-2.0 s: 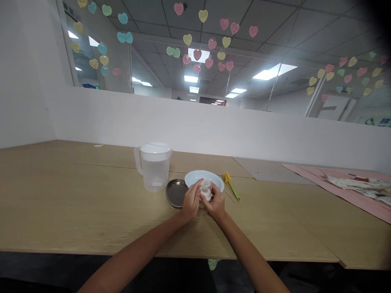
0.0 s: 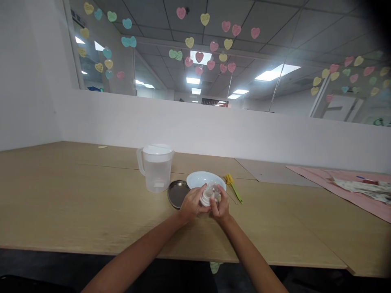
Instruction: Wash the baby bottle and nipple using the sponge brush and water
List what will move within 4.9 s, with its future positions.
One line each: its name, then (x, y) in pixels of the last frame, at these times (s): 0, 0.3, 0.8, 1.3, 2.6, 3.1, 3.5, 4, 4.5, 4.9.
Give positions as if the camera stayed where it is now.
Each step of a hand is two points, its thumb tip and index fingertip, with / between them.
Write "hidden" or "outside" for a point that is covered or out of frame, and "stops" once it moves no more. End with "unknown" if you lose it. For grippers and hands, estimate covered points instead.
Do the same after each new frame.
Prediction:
clear bottle cap: (214, 192) (227, 183) (214, 186) (217, 188) (213, 187) hidden hidden hidden hidden hidden
white screw collar ring: (206, 197) (208, 197) (206, 194) (207, 194) (208, 194) (210, 194) (219, 185) (230, 180) (224, 182) (216, 186)
silicone nipple: (209, 192) (209, 191) (207, 189) (208, 189) (208, 188) (213, 191) (226, 186) (236, 184) hidden hidden
right hand: (213, 198)/(218, 187) (222, 192)/(231, 183) (219, 191)/(212, 183) (219, 187)/(215, 184) (223, 182)/(222, 178) (213, 199)/(208, 188) (223, 187)/(218, 179) (232, 182)/(230, 177) (221, 183)/(226, 178) (215, 186)/(217, 183)

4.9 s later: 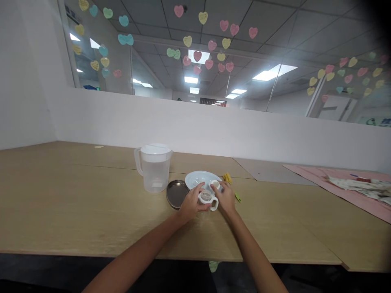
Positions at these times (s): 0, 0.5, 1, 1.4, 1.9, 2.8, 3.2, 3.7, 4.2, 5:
white screw collar ring: (214, 186) (218, 184) (221, 185) (224, 186) (223, 188) (226, 189) (224, 190) (224, 190) (224, 190) (218, 189)
left hand: (210, 206)/(204, 183) (210, 205)/(204, 183) (210, 205)/(204, 183) (210, 205)/(204, 184) (210, 205)/(204, 184) (209, 205)/(204, 184) (209, 205)/(205, 184) (209, 205)/(204, 184) (210, 205)/(203, 181) (168, 171)/(143, 167)
right hand: (213, 185)/(215, 182) (219, 182)/(220, 180) (222, 181)/(221, 179) (227, 180)/(226, 186) (226, 179)/(223, 183) (227, 179)/(225, 183) (227, 179)/(225, 186) (222, 181)/(222, 184) (223, 188)/(226, 184) (214, 188)/(217, 182)

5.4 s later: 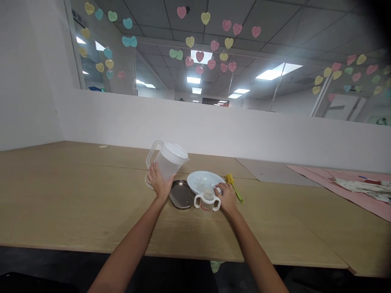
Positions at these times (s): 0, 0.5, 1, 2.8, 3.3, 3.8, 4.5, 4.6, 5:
translucent water pitcher: (167, 165) (182, 168) (181, 168) (186, 171) (184, 167) (173, 166) (158, 165) stops
left hand: (176, 173)/(156, 162) (184, 181)/(179, 167) (183, 181)/(179, 168) (184, 185)/(175, 170) (184, 182)/(171, 165) unknown
right hand: (216, 188)/(215, 187) (223, 185)/(224, 181) (222, 186)/(224, 181) unknown

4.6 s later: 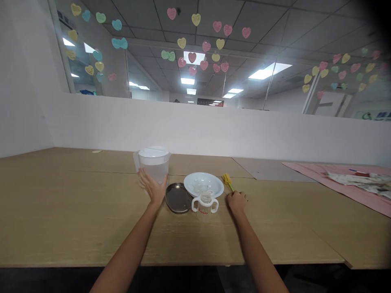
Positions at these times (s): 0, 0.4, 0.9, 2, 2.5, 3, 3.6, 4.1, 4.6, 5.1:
weighted bottle straw: hidden hidden hidden (200, 173) (194, 175) (194, 175) (194, 171) (193, 169) (195, 168) (184, 175)
yellow sponge brush with green handle: (230, 186) (230, 187) (229, 187) (217, 179) (216, 178) (216, 179) (217, 178) (210, 183) (210, 185) (215, 180)
left hand: (167, 174)/(143, 168) (201, 189)/(202, 193) (205, 185)/(195, 190) (209, 178)/(210, 173) (205, 172)/(204, 177) (202, 168)/(201, 176) (201, 166)/(201, 168) (198, 162)/(200, 163) (200, 162)/(201, 163) (191, 169)/(190, 168)
right hand: (233, 193)/(234, 195) (232, 195)/(232, 196) (233, 198)/(231, 196) (231, 188)/(227, 194) (232, 188)/(229, 196) (230, 188)/(228, 196) (232, 187)/(228, 195) (228, 190)/(226, 196) (229, 190)/(228, 197) (231, 188)/(229, 194)

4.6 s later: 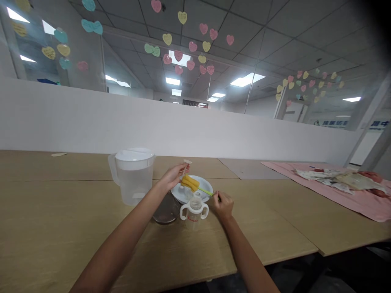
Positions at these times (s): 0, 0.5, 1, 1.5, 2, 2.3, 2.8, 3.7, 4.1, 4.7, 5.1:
clear bottle cap: (189, 194) (189, 194) (189, 194) (189, 194) (189, 189) (188, 182) (190, 177) (192, 173) (194, 172) (194, 172) (188, 165)
weighted bottle straw: (185, 173) (172, 181) (157, 201) (156, 206) stops
yellow sponge brush with green handle: (199, 189) (204, 183) (206, 183) (203, 187) (206, 189) (207, 188) (205, 186) (207, 182) (206, 185) (207, 186) (210, 183)
left hand: (188, 164)/(188, 165) (177, 172)/(177, 171) (173, 180)/(169, 181) (185, 190)/(184, 189) (192, 191)/(190, 185) (189, 190)/(188, 178) (190, 181)/(196, 170) (195, 175)/(198, 166) (196, 175)/(200, 166) (195, 178)/(200, 167) (186, 166)/(189, 157)
right hand: (217, 193)/(215, 200) (218, 190)/(216, 196) (216, 188)/(216, 191) (215, 188)/(213, 192) (225, 185)/(219, 193) (229, 185)/(222, 193) (226, 185)/(221, 196) (222, 188)/(219, 201) (219, 190)/(218, 203) (220, 189)/(220, 202) (223, 188)/(222, 201)

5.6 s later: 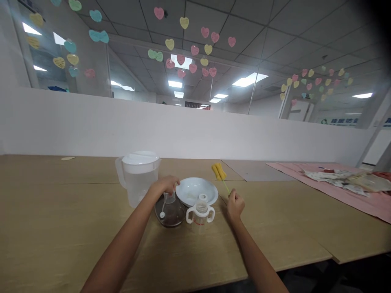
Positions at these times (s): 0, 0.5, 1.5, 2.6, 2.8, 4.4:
silicone nipple: (192, 195) (192, 195) (195, 172) (197, 169) (197, 169) (180, 186)
yellow sponge brush with green handle: (223, 180) (214, 184) stops

